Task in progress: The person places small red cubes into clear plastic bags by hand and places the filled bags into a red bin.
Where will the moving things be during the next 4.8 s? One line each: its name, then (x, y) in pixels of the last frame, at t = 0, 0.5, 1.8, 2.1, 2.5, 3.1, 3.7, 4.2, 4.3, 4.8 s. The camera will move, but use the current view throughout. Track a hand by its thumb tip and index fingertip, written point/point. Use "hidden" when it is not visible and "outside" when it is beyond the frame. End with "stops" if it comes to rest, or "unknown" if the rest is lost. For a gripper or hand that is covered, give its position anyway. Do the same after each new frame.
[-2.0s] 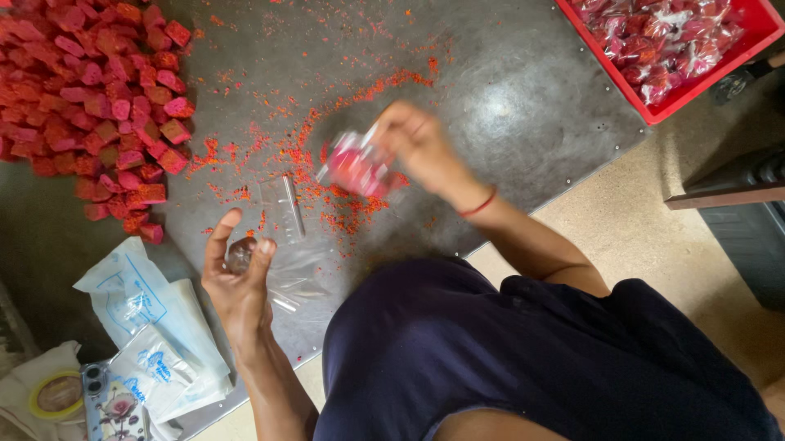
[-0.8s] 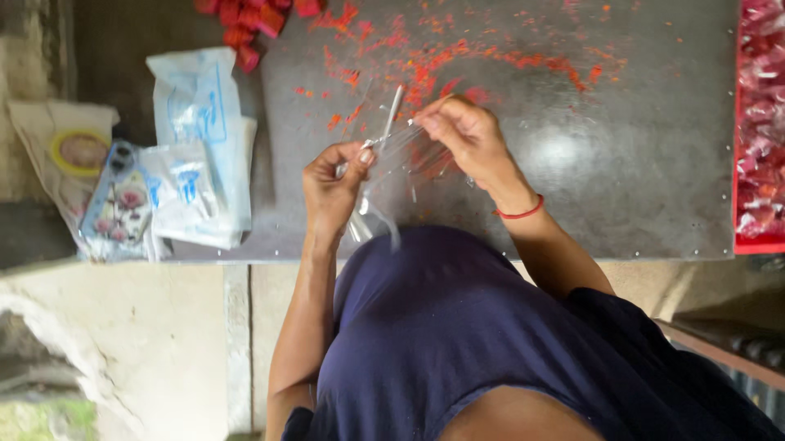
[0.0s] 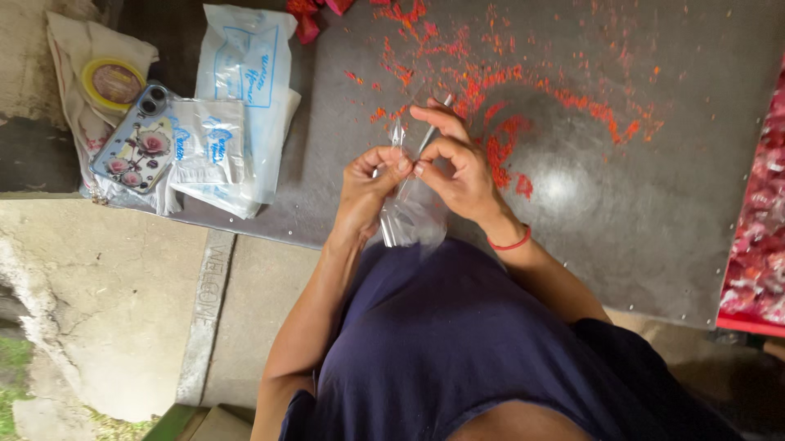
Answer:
bunch of empty clear plastic bags: (405, 218) (316, 185) (324, 186) (360, 198) (297, 188) (390, 198) (375, 201) (393, 202) (394, 198) (296, 171)
small clear plastic bag: (415, 172) (286, 161) (281, 140) (352, 139) (349, 116) (354, 115) (354, 114) (367, 111) (369, 112) (340, 99)
handful of red cubes: hidden outside (359, 107) (394, 130) (401, 133) (403, 130) (397, 121) (394, 112) (384, 111) (332, 126)
left hand: (409, 163)/(406, 162) (276, 145)/(279, 144) (306, 137)/(285, 115) (364, 141)/(351, 105) (343, 150)/(347, 134) (397, 146)/(383, 110) (402, 148)/(384, 111) (404, 142)/(382, 85) (405, 134)/(380, 78) (329, 104)/(332, 42)
right hand: (413, 168)/(422, 165) (301, 5)/outside (353, 111)/(336, 88) (374, 143)/(366, 133) (392, 139)/(386, 132) (381, 130)/(388, 109) (401, 132)/(393, 101) (392, 78)/(385, 63) (393, 74)/(384, 62) (387, 115)/(388, 106)

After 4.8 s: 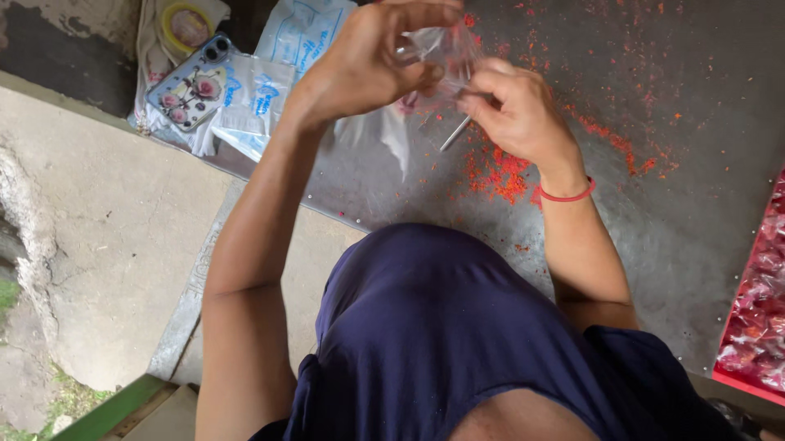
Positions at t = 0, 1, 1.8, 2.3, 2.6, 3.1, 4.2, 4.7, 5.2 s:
bunch of empty clear plastic bags: (378, 129) (381, 177) (455, 166) (472, 172) (491, 171) (494, 170) (465, 191) (453, 192) (450, 162)
small clear plastic bag: (435, 71) (439, 133) (489, 123) (549, 159) outside hidden hidden hidden hidden
handful of red cubes: (420, 96) (439, 141) (486, 129) (544, 164) outside hidden hidden hidden hidden
small clear plastic bag: hidden hidden hidden hidden hidden hidden (516, 146) (505, 142) (460, 120)
left hand: (430, 70)/(452, 13) (430, 97)/(437, 113) (495, 87)/(499, 94) (506, 121)/(512, 108) (487, 158)/(504, 110) (524, 141)/(520, 123) (489, 119)/(490, 122) (482, 134)/(482, 136) (442, 99)/(444, 103)
right hand: (470, 99)/(472, 91) (447, 120)/(440, 108) (501, 101)/(503, 94) (587, 154)/(583, 150) outside (527, 155)/(525, 138) (566, 127)/(547, 131) (539, 130)/(552, 129) (477, 105)/(482, 102)

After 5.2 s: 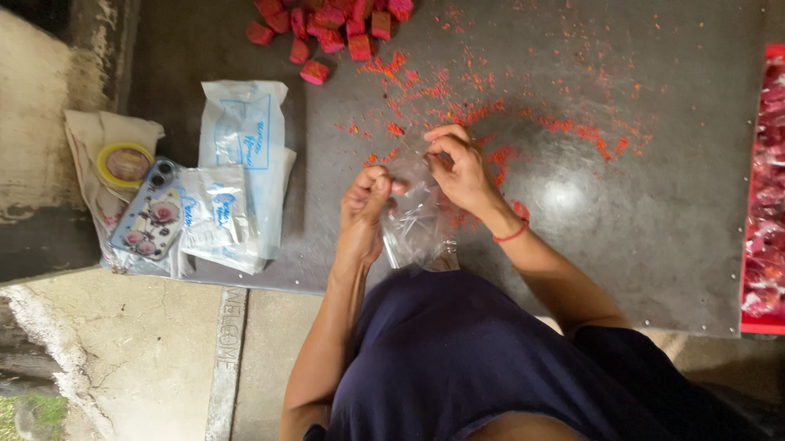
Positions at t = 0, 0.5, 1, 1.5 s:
bunch of empty clear plastic bags: (415, 235) (358, 204) (349, 219) (368, 242)
small clear plastic bag: (413, 184) (316, 180) (327, 174) (358, 187)
handful of red cubes: hidden outside (422, 63) (465, 77)
left hand: (386, 178)/(390, 179) (339, 177)/(336, 149) (349, 187)/(335, 148) (362, 203)/(358, 164)
right hand: (428, 155)/(431, 153) (314, 7)/outside (417, 45)/(419, 30) (487, 54)/(483, 48)

